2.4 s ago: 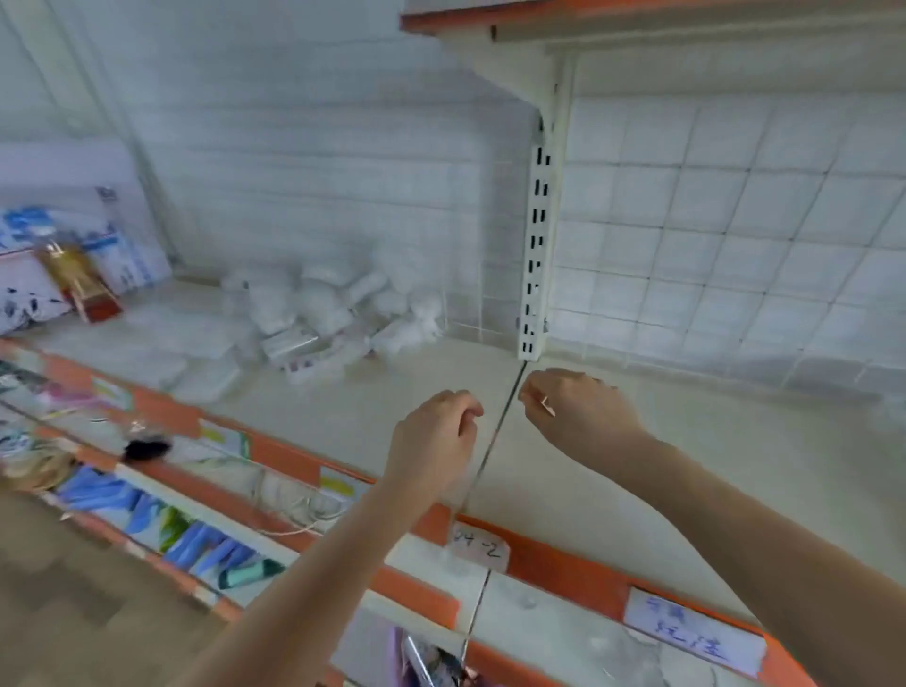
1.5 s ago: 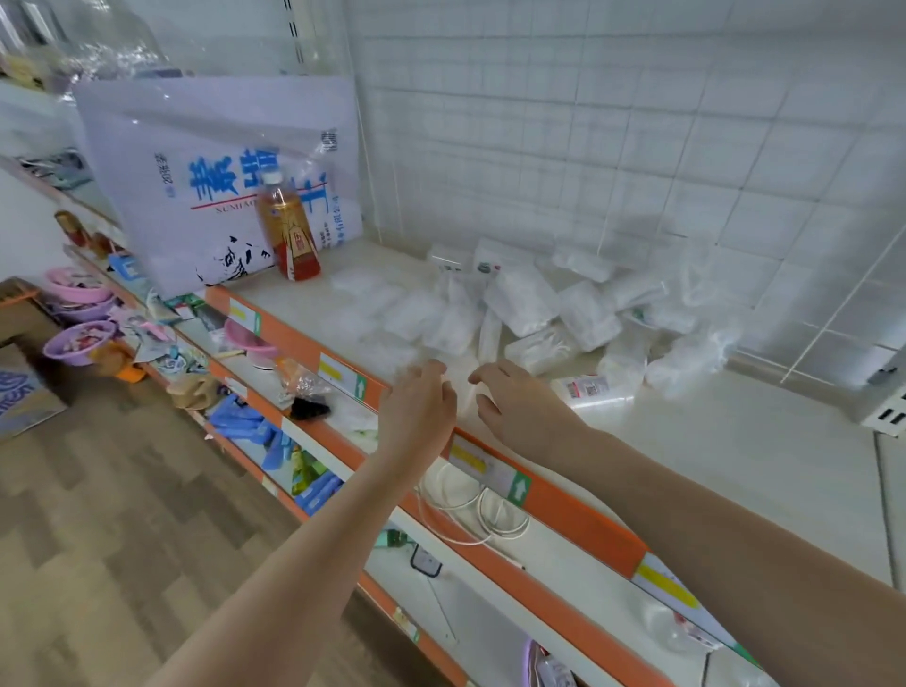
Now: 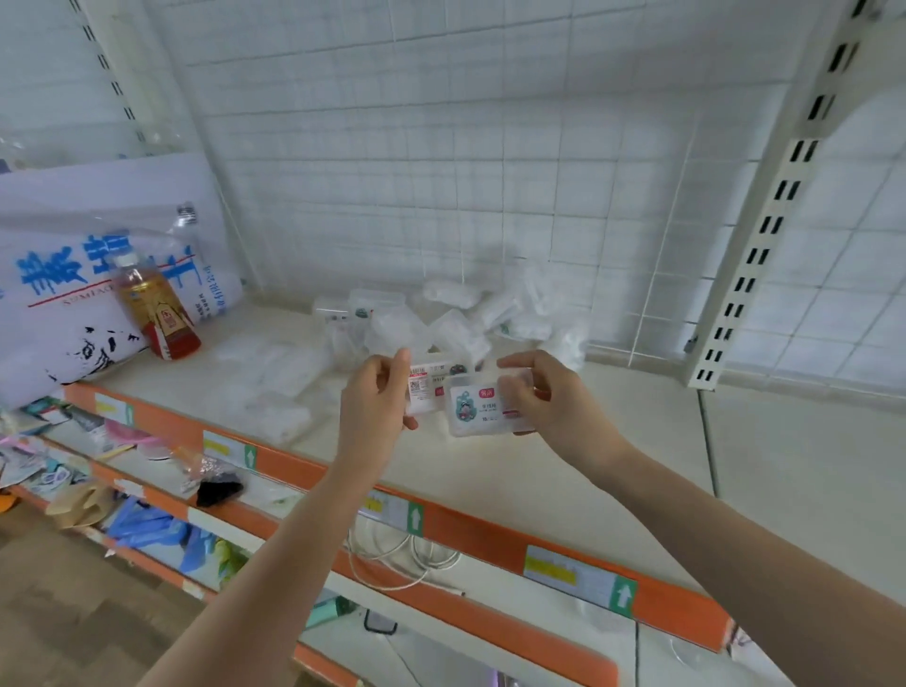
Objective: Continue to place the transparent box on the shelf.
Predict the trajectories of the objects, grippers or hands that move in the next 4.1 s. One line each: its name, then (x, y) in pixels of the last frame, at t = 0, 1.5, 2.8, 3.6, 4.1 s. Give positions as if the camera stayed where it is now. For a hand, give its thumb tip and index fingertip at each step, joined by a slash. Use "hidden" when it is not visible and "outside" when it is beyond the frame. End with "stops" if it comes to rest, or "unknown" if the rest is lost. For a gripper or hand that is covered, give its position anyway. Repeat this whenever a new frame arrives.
transparent box with label: (432, 384) outside outside outside outside
transparent box with label: (488, 402) outside outside outside outside
left hand: (402, 352)/(408, 381) outside outside outside outside
right hand: (504, 378)/(499, 366) outside outside outside outside

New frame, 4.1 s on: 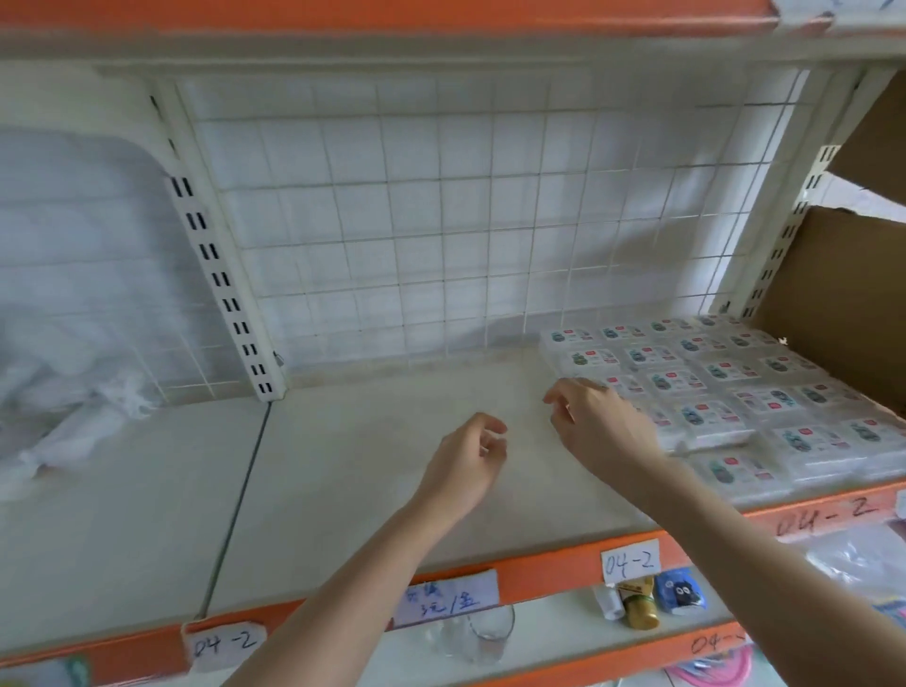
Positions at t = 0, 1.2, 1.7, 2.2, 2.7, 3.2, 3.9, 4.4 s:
transparent box with label: hidden hidden outside outside outside (46, 433) (480, 446) (669, 469)
transparent box with label: hidden outside outside outside outside (158, 437) (567, 458) (755, 457)
left hand: (497, 438)/(503, 430) outside outside outside outside (94, 438)/(98, 408) (458, 461)/(457, 431) (624, 472)/(608, 452)
right hand: (559, 397)/(545, 392) outside outside outside outside (147, 447)/(188, 398) (577, 461)/(588, 437) (742, 456)/(777, 438)

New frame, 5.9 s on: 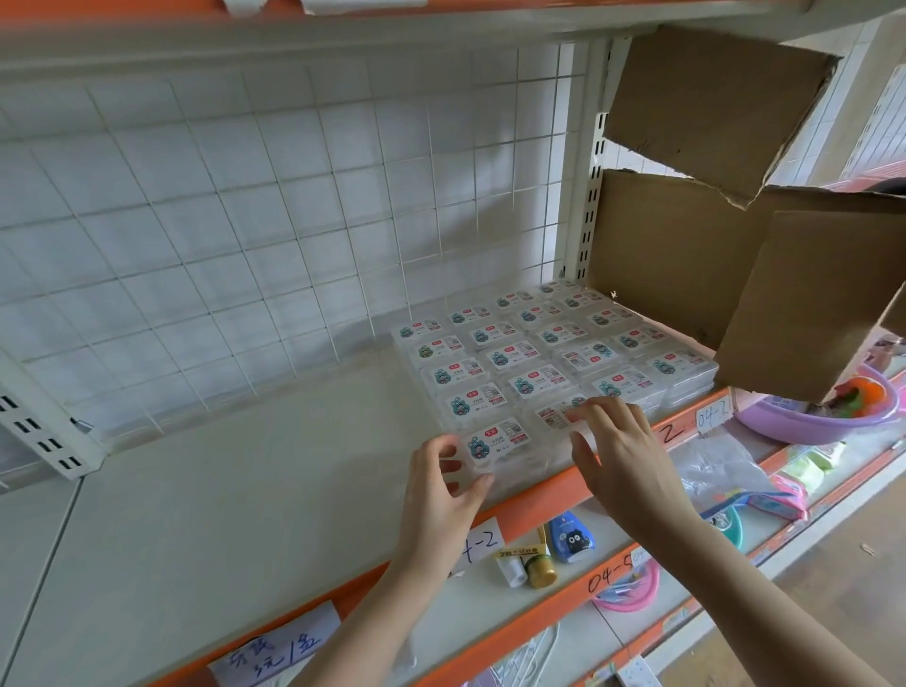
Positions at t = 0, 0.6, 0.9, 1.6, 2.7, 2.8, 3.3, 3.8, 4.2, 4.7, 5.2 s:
left hand: (489, 476)/(462, 439) (451, 472)/(447, 455) (327, 496)/(341, 490) outside outside outside outside outside outside outside outside
right hand: (578, 442)/(575, 419) (557, 421)/(549, 410) (406, 436)/(407, 439) outside outside outside outside outside outside outside outside

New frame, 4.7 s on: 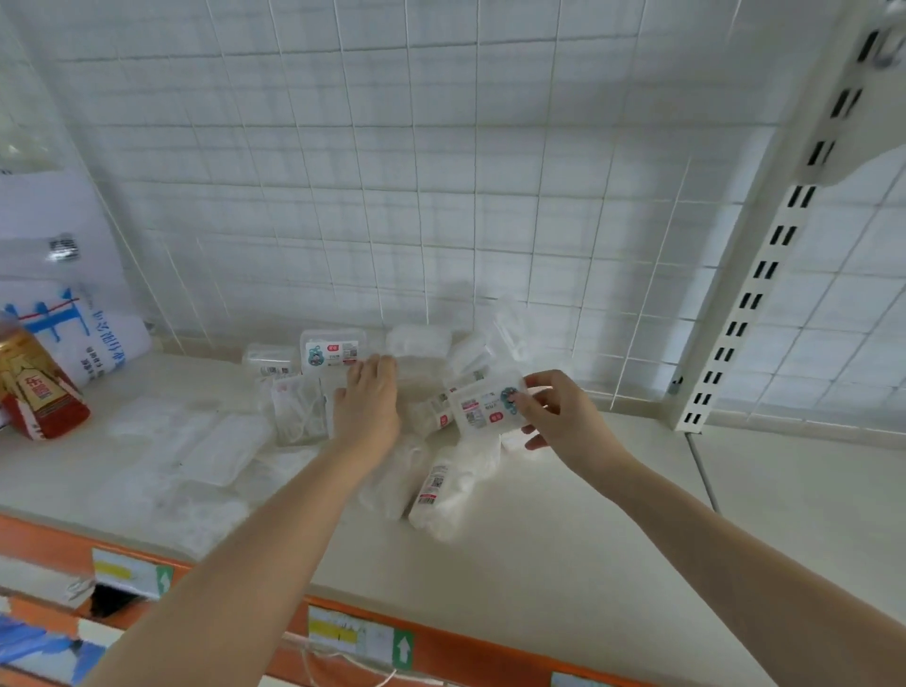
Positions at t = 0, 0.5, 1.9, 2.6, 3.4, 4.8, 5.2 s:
transparent box with label: (365, 385) (477, 392) outside outside outside stops
transparent box with label: (490, 405) (638, 442) outside outside outside hidden hidden
left hand: (371, 403)/(388, 363) (476, 394)/(466, 385) outside outside outside (559, 509)/(555, 486) (435, 487)/(444, 461)
right hand: (514, 393)/(520, 386) (668, 406)/(649, 411) outside outside outside (605, 492)/(591, 490) (486, 475)/(472, 449)

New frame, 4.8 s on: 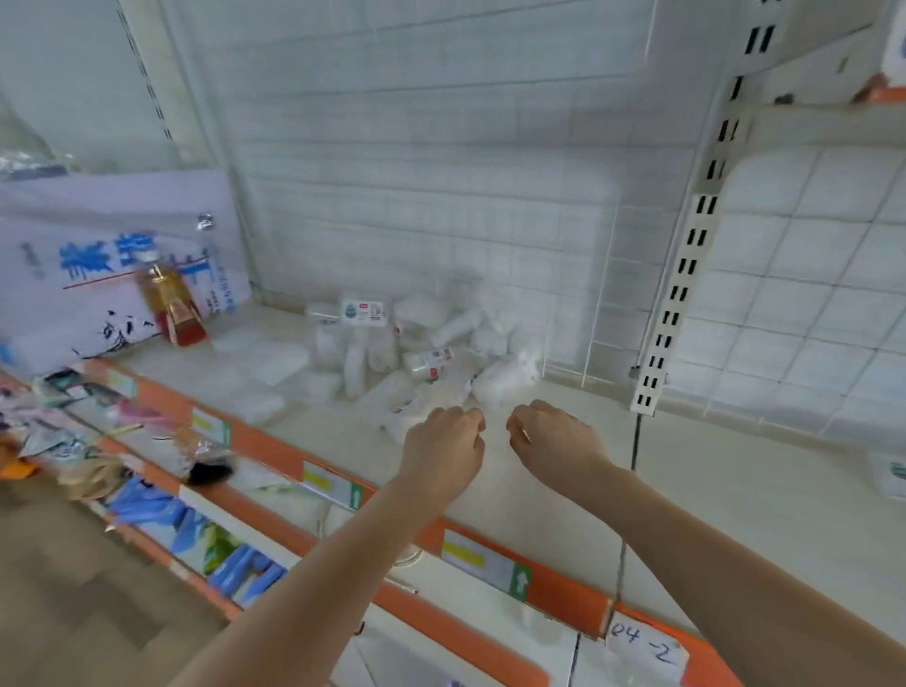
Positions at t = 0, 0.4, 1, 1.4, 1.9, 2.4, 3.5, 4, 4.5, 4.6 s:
transparent box with label: hidden hidden hidden (418, 307) (418, 310) (477, 320) outside outside outside outside
transparent box with label: hidden (443, 320) (443, 320) (466, 324) (463, 322) (528, 353) outside outside outside outside
left hand: (473, 423)/(481, 413) (396, 399)/(410, 387) (412, 346)/(423, 329) (445, 332)/(446, 307) (440, 328)/(436, 315) (476, 321)/(477, 301) (878, 523)/outside outside outside outside
right hand: (515, 421)/(512, 423) (437, 400)/(435, 384) (469, 349)/(482, 328) (456, 336)/(491, 333) (464, 344)/(480, 334) (580, 336)/(560, 361) outside outside outside outside

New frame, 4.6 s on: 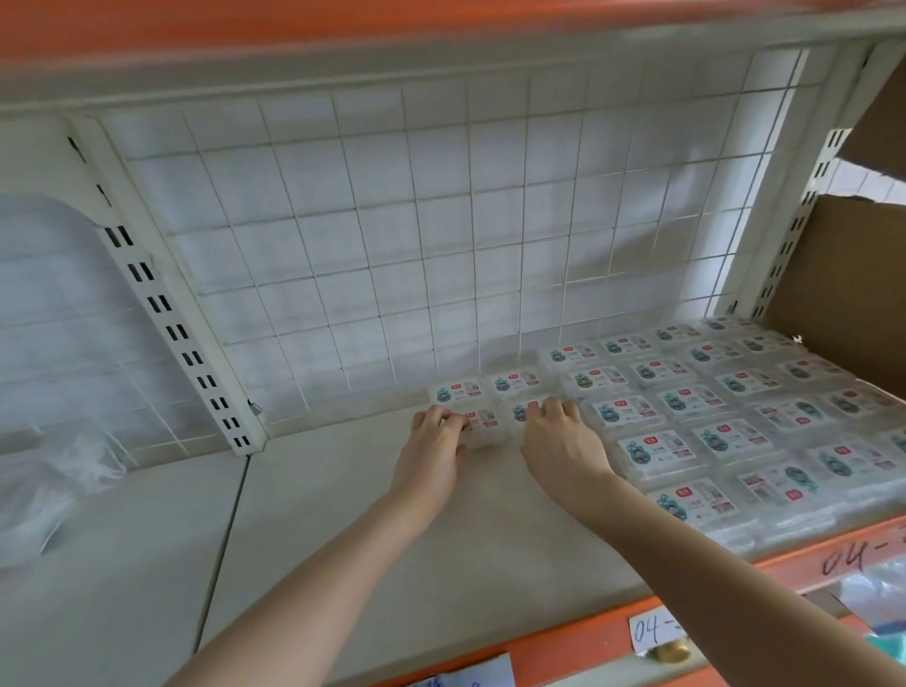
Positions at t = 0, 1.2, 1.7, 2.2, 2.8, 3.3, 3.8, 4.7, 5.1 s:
transparent box with label: outside outside outside outside outside outside outside outside (94, 546)
transparent box with label: hidden hidden hidden outside outside outside outside (61, 492) (261, 506)
left hand: (456, 441)/(463, 419) (272, 517)/(294, 498) outside outside outside outside outside outside (61, 535)/(45, 522)
right hand: (540, 434)/(535, 410) (312, 480)/(328, 487) (3, 594)/(36, 592) outside outside outside outside outside (181, 505)/(176, 486)

